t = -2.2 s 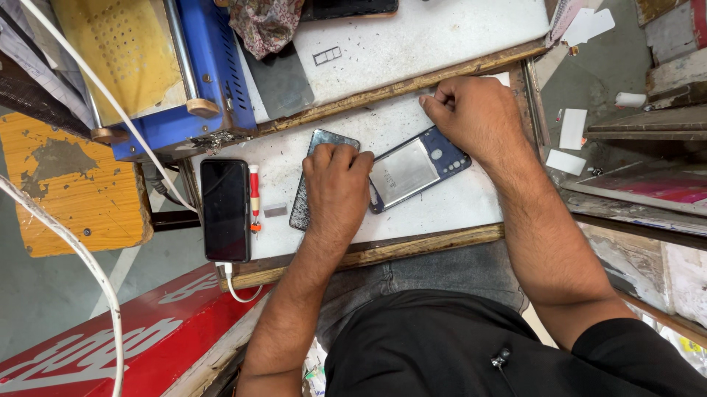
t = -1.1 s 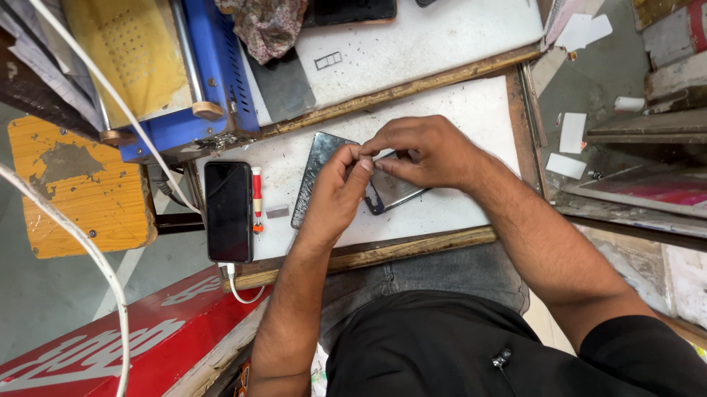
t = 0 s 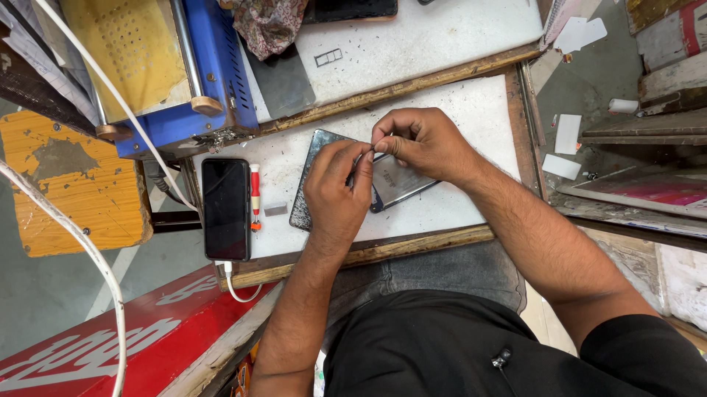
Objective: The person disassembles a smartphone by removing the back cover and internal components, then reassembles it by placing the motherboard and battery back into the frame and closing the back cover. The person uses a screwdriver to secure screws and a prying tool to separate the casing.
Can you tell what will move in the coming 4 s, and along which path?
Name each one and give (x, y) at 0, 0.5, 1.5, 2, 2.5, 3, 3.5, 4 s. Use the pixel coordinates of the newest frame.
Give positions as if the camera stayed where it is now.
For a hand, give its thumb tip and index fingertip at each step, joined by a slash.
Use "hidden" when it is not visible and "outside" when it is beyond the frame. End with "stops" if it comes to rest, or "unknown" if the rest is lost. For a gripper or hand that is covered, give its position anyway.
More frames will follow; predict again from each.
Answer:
blue phone frame with silver plate: (404, 176) (404, 176) (404, 176) (411, 163) (410, 163) (410, 161) (409, 163) (399, 168)
left hand: (371, 155)/(366, 147) (367, 154)/(364, 147) (434, 180)/(438, 170) (432, 178)/(437, 172) (432, 184)/(436, 176) (431, 188)/(430, 180) (418, 185)/(413, 170) (352, 193)/(316, 152)
right hand: (377, 146)/(376, 143) (377, 145)/(374, 141) (461, 124)/(443, 116) (467, 171)/(446, 161) (468, 172)/(447, 165) (451, 184)/(447, 177) (442, 184)/(443, 173) (438, 189)/(446, 177)

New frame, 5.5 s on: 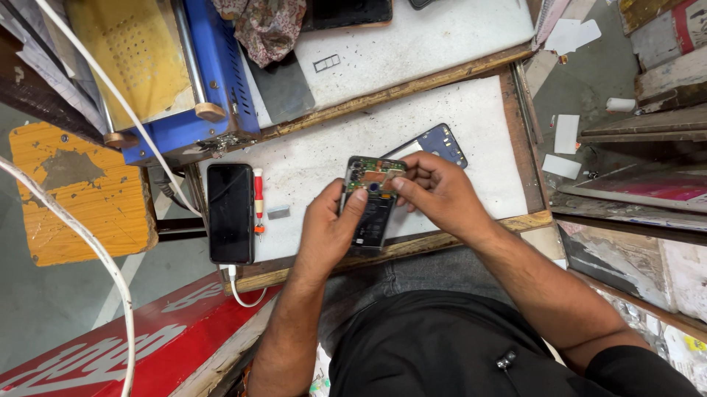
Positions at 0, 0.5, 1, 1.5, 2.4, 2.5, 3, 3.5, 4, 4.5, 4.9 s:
cracked-screen smartphone: (371, 204) (273, 197) (352, 173) (405, 171) (408, 167) (409, 168) (406, 168) (409, 165) (409, 165) (421, 176) (432, 179)
blue phone frame with silver plate: (422, 154) (422, 154) (422, 154) (422, 154) (426, 164) (428, 164) (422, 165) (424, 162) (421, 161) (433, 157) (443, 164)
left hand: (363, 192)/(370, 195) (272, 205)/(259, 195) (349, 184)/(341, 172) (415, 176)/(418, 155) (432, 172)/(434, 149) (434, 172)/(435, 149) (424, 185)/(430, 155) (426, 194)/(429, 157) (426, 188)/(424, 148) (428, 176)/(419, 155) (431, 186)/(425, 170)
right hand: (395, 185)/(393, 177) (341, 221)/(313, 210) (459, 173)/(438, 171) (472, 158)/(463, 128) (476, 159)/(459, 134) (476, 159)/(458, 136) (464, 165)/(453, 145) (451, 172)/(449, 149) (450, 174)/(447, 146) (445, 162)/(441, 144) (445, 178)/(441, 163)

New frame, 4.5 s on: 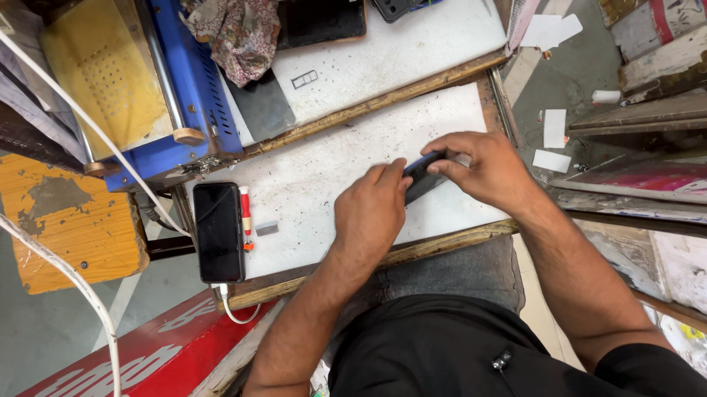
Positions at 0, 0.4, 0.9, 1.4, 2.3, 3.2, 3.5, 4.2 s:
cracked-screen smartphone: (407, 184) (416, 187) (423, 202) (420, 196) (395, 184) (376, 211) (339, 212) (365, 214)
blue phone frame with silver plate: (407, 173) (418, 184) (423, 200) (420, 194) (389, 173) (375, 211) (337, 209) (360, 214)
left hand: (413, 184)/(403, 163) (416, 194)/(410, 178) (421, 211)/(416, 193) (418, 204)/(412, 185) (377, 192)/(372, 174) (369, 217)/(364, 206) (330, 217)/(307, 203) (365, 219)/(353, 207)
right hand: (430, 170)/(424, 152) (429, 186)/(425, 171) (439, 198)/(436, 190) (433, 191)/(436, 183) (428, 178)/(422, 153) (389, 213)/(381, 190) (373, 215)/(363, 196) (387, 212)/(385, 200)

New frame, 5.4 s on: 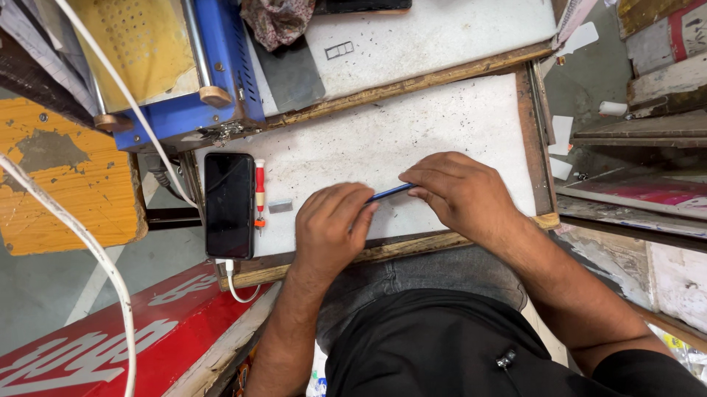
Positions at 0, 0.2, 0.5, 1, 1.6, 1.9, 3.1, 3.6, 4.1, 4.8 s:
cracked-screen smartphone: (387, 193) (397, 185) (397, 183) (395, 182) (383, 181) (394, 190) (383, 197) (391, 182) (386, 171) (382, 177)
blue phone frame with silver plate: (387, 192) (397, 185) (397, 182) (395, 182) (383, 172) (394, 189) (383, 194) (391, 181) (386, 171) (382, 177)
left hand: (377, 207)/(370, 191) (396, 193)/(392, 176) (392, 192)/(388, 178) (384, 189)/(384, 177) (359, 192)/(359, 178) (392, 214)/(381, 183) (369, 205)/(367, 190) (361, 193)/(359, 179) (364, 198)/(365, 188) (297, 193)/(292, 185)
right hand: (413, 196)/(405, 176) (417, 188)/(406, 171) (417, 188)/(410, 159) (427, 180)/(422, 152) (418, 185)/(414, 152) (413, 196)/(405, 177) (407, 203)/(400, 173) (426, 181)/(419, 167) (434, 192)/(427, 172) (408, 201)/(397, 157)

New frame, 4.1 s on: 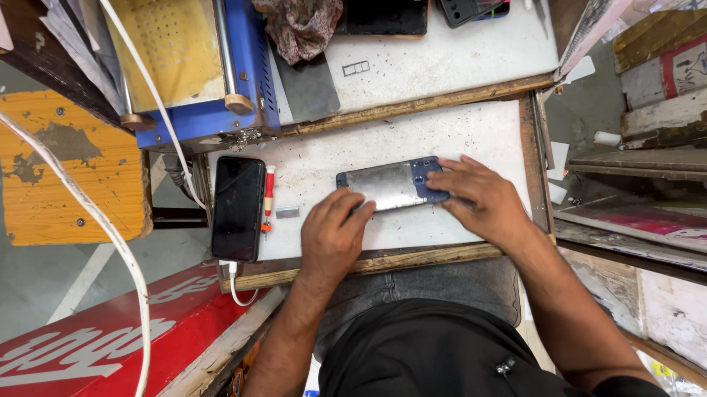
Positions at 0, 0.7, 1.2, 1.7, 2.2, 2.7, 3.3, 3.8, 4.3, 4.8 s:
red and cream screwdriver: (268, 198) (268, 198) (268, 198) (268, 198) (269, 199) (307, 202) (309, 202) (299, 211) (289, 217) (257, 178)
small grey metal prying blade: (287, 213) (287, 213) (287, 213) (300, 212) (313, 211) (325, 211) (304, 197) hidden hidden hidden
left hand: (369, 210)/(371, 201) (305, 202)/(300, 193) (397, 235)/(373, 182) (307, 223)/(293, 201) (297, 224)/(288, 208) (319, 198)/(319, 189) (298, 190)/(298, 175) (331, 224)/(335, 195) (324, 233)/(318, 226) (301, 200)/(299, 187)
right hand: (437, 208)/(431, 189) (411, 216)/(403, 173) (397, 254)/(389, 201) (397, 217)/(383, 177) (375, 211)/(363, 180) (397, 161)/(389, 151) (389, 222)/(365, 175) (385, 218)/(358, 171) (385, 216)/(358, 167) (385, 216)/(358, 165)

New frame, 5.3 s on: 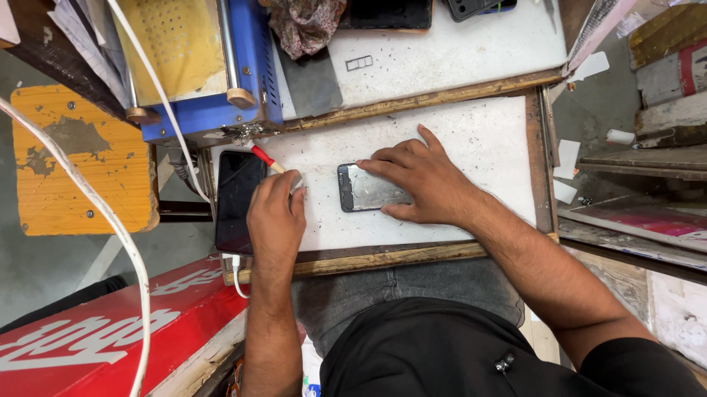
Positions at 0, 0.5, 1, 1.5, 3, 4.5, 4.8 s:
small grey metal prying blade: (296, 185) (310, 197) (324, 209) (325, 196) (326, 210) (320, 208) (320, 212)
left hand: (301, 191)/(293, 173) (299, 190)/(296, 186) (332, 214)/(324, 199) (331, 198)/(327, 188) (333, 196)/(330, 188) (331, 202)/(330, 195) (329, 205)/(329, 198)
right hand: (388, 213)/(362, 163) (387, 214)/(361, 165) (383, 211)/(365, 171) (382, 213)/(368, 174) (383, 214)/(368, 175) (384, 213)/(370, 175) (382, 213)/(364, 168)

